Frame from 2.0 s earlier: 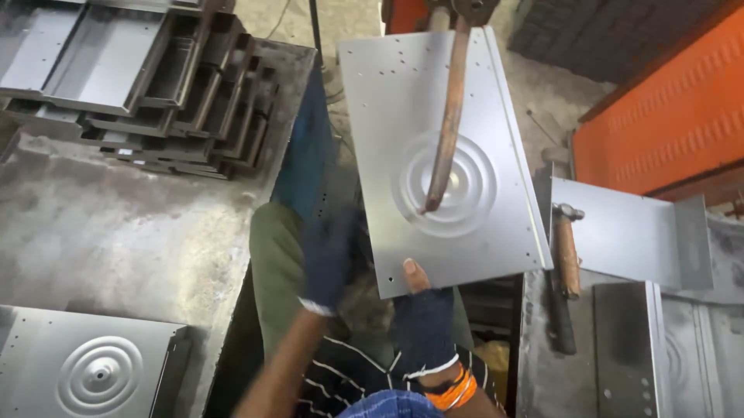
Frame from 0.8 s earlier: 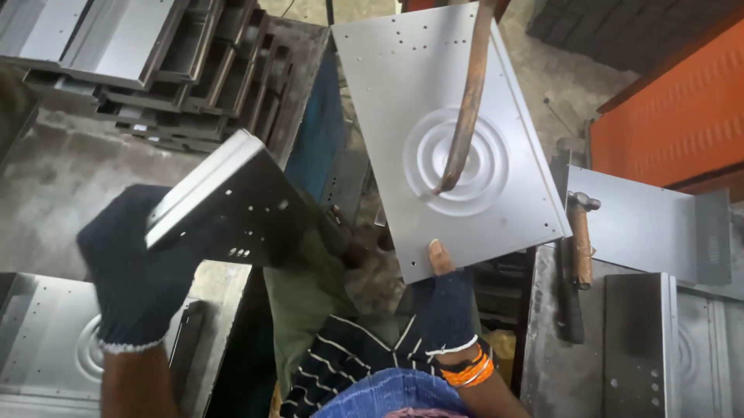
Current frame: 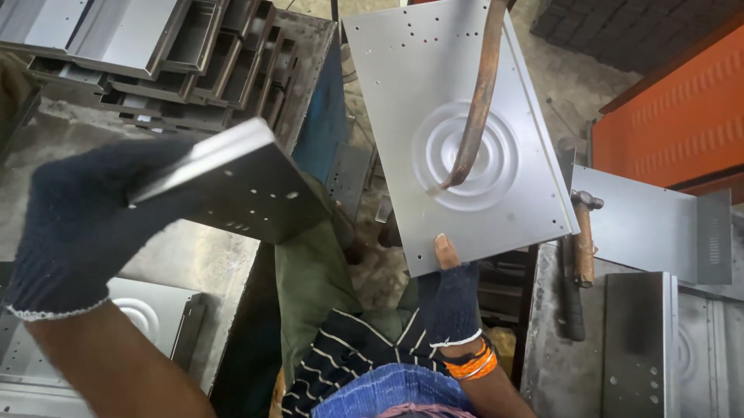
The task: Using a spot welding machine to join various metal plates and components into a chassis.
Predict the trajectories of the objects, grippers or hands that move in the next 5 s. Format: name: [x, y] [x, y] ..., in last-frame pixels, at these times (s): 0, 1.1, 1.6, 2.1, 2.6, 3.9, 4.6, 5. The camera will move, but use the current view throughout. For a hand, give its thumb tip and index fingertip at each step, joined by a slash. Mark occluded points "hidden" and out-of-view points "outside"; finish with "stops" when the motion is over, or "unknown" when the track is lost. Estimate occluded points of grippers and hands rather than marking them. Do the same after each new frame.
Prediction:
steel chassis plate with embossed rings: [458, 137] [451, 141] [440, 136] [444, 140] [458, 138] [499, 86] [511, 90] [518, 93]
narrow flanged steel side panel: [238, 186] [347, 173] [353, 139] [367, 136] [390, 121] [436, 62] [441, 68] [445, 72]
left hand: [192, 188]/[177, 137] [339, 153]/[357, 169] [342, 126]/[371, 128] [393, 201]/[395, 191] [390, 172]/[399, 154] [432, 109]/[438, 63] [438, 116]/[443, 70] [440, 116]/[427, 69]
right hand: [441, 239]/[430, 217] [440, 251]/[434, 241] [414, 270]/[421, 237] [424, 247]/[429, 242] [518, 233]/[521, 210] [570, 207]/[566, 197] [562, 204]/[554, 197] [571, 194]/[560, 189]

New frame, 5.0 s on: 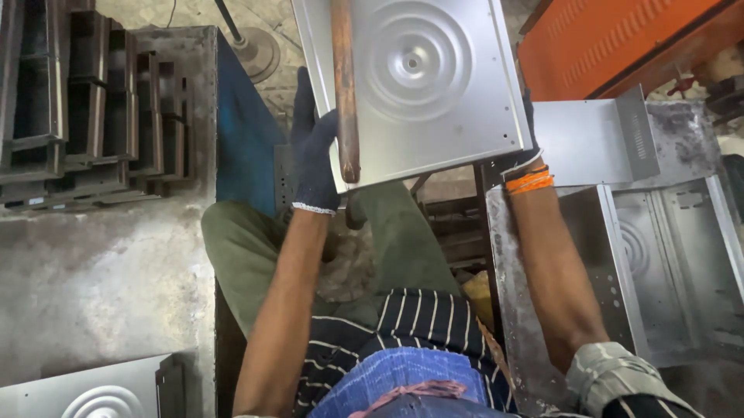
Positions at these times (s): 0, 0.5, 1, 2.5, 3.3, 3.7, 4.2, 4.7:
steel chassis plate with embossed rings: [412, 64] [411, 66] [354, 134] [400, 100] [401, 101] [421, 96] [435, 91] [441, 96]
narrow flanged steel side panel: [315, 75] [311, 73] [288, 201] [426, 191] [422, 193] [439, 190] [454, 184] [464, 185]
left hand: [337, 117]/[308, 71] [336, 123]/[311, 78] [366, 233]/[375, 212] [297, 178]/[288, 145] [284, 181]/[273, 143] [308, 156]/[297, 125] [319, 157]/[299, 125] [325, 167]/[307, 138]
right hand: [500, 144]/[490, 141] [495, 65]/[479, 70] [504, 89]/[489, 95] [531, 108]/[510, 99] [529, 111]/[509, 111] [553, 108]/[535, 107] [572, 103]/[556, 88] [574, 106]/[563, 86]

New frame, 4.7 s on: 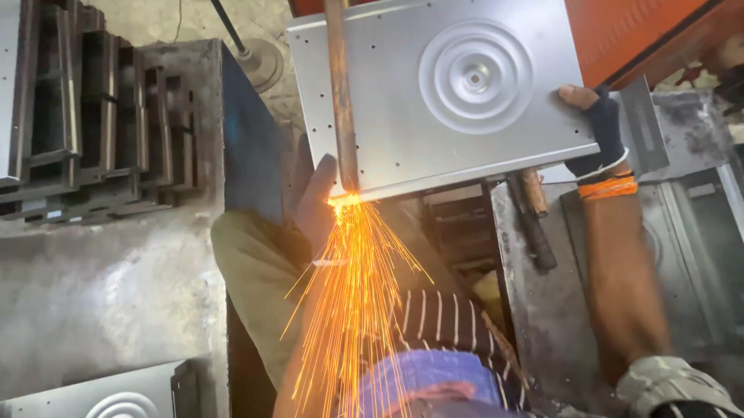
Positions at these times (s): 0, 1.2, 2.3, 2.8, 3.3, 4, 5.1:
steel chassis plate with embossed rings: [439, 91] [431, 89] [327, 119] [298, 115] [272, 122] [276, 110] [381, 151]
narrow flanged steel side panel: [465, 176] [448, 177] [346, 209] [314, 204] [283, 216] [287, 207] [305, 196]
left hand: [329, 162]/[311, 136] [365, 203]/[297, 138] [275, 223]/[216, 177] [235, 225]/[190, 185] [184, 219]/[158, 193] [185, 201]/[164, 170] [306, 163]/[287, 151]
right hand: [570, 96]/[558, 78] [564, 89]/[551, 81] [460, 113]/[443, 111] [424, 121]/[403, 105] [400, 131]/[382, 110] [401, 126]/[387, 107] [408, 164]/[378, 169]

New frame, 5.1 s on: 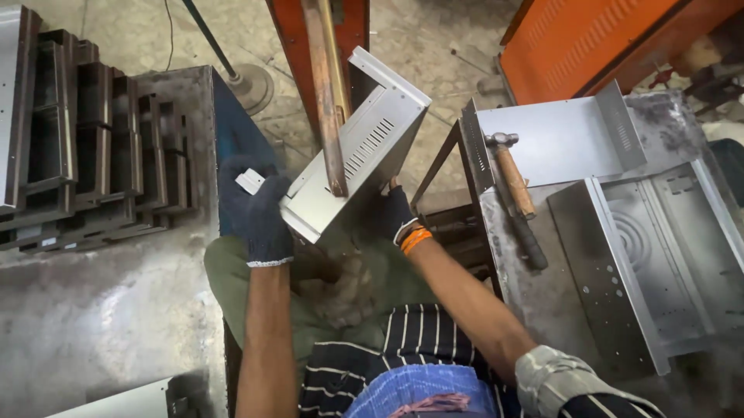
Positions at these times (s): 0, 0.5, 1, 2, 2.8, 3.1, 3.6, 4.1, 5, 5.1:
steel chassis plate with embossed rings: [358, 163] [356, 164] [360, 165] [363, 171] [359, 189] [378, 183] [392, 181] [396, 182] [394, 169] [390, 159]
narrow flanged steel side panel: [285, 211] [282, 210] [282, 212] [277, 199] [277, 193] [303, 200] [319, 203] [325, 205] [323, 195] [315, 180]
left hand: [280, 180]/[259, 169] [278, 180]/[259, 169] [279, 182]/[260, 168] [283, 171]/[266, 156] [278, 150]/[278, 143] [285, 142]/[294, 153] [302, 142]/[311, 145] [332, 161]/[321, 134] [308, 135]/[312, 130] [294, 120]/[300, 120]
right hand: [389, 173]/[360, 179] [635, 58]/[615, 12] [557, 44]/[546, 12] [451, 123]/[446, 97] [341, 134]/[366, 141] [349, 139]/[385, 153] [352, 135]/[389, 156] [357, 140]/[392, 154] [359, 133]/[388, 143] [348, 116]/[382, 128]

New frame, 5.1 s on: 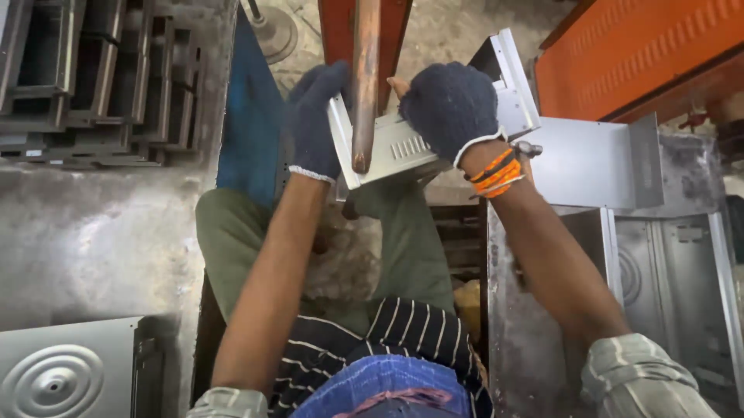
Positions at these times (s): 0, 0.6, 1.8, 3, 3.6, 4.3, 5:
steel chassis plate with embossed rings: [424, 137] [431, 140] [421, 222] [287, 232] [283, 206] [273, 160] [283, 154]
narrow flanged steel side panel: [342, 142] [347, 151] [334, 230] [404, 232] [385, 221] [379, 176] [382, 171]
left hand: [334, 72]/[340, 74] [340, 86]/[347, 88] [323, 160]/[330, 166] [353, 201]/[324, 237] [349, 174]/[325, 184] [340, 118]/[319, 134] [344, 111]/[318, 131]
right hand: [392, 81]/[423, 102] [393, 93]/[426, 113] [370, 187]/[407, 207] [404, 212]/[400, 198] [394, 146]/[375, 147] [392, 104]/[388, 126] [400, 101]/[392, 112]

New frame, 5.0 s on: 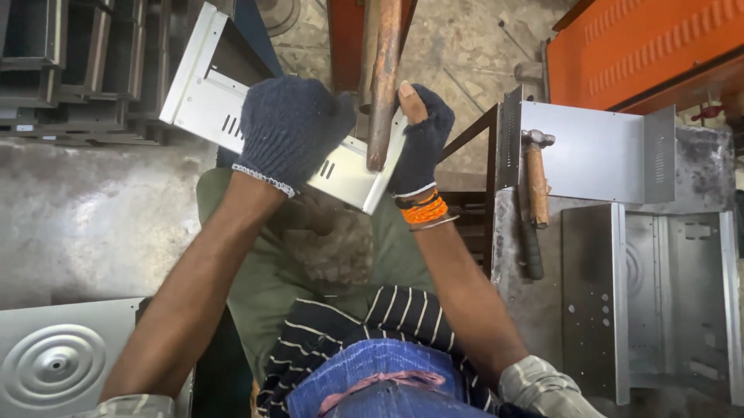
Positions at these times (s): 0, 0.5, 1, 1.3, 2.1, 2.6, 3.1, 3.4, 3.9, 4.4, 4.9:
steel chassis plate with embossed rings: [285, 142] [285, 139] [288, 136] [286, 137] [297, 105] [303, 106] [301, 118] [293, 126] [306, 225] [452, 335] outside
narrow flanged steel side panel: [387, 163] [389, 163] [391, 159] [391, 158] [397, 128] [404, 131] [397, 150] [396, 155] [427, 227] [620, 366] outside
left hand: [350, 98]/[322, 119] [354, 94]/[328, 115] [354, 92]/[326, 112] [355, 92]/[328, 114] [361, 64]/[333, 77] [369, 66]/[343, 79] [367, 87]/[340, 102] [365, 86]/[338, 103] [374, 176]/[347, 210] [550, 363]/[525, 353] [595, 334]/[599, 320]
right hand: [408, 90]/[399, 101] [409, 85]/[400, 103] [411, 84]/[403, 103] [410, 88]/[402, 94] [415, 55]/[406, 73] [422, 61]/[410, 88] [417, 77]/[413, 103] [419, 82]/[410, 108] [449, 142]/[414, 173] [632, 188]/[610, 230] outside

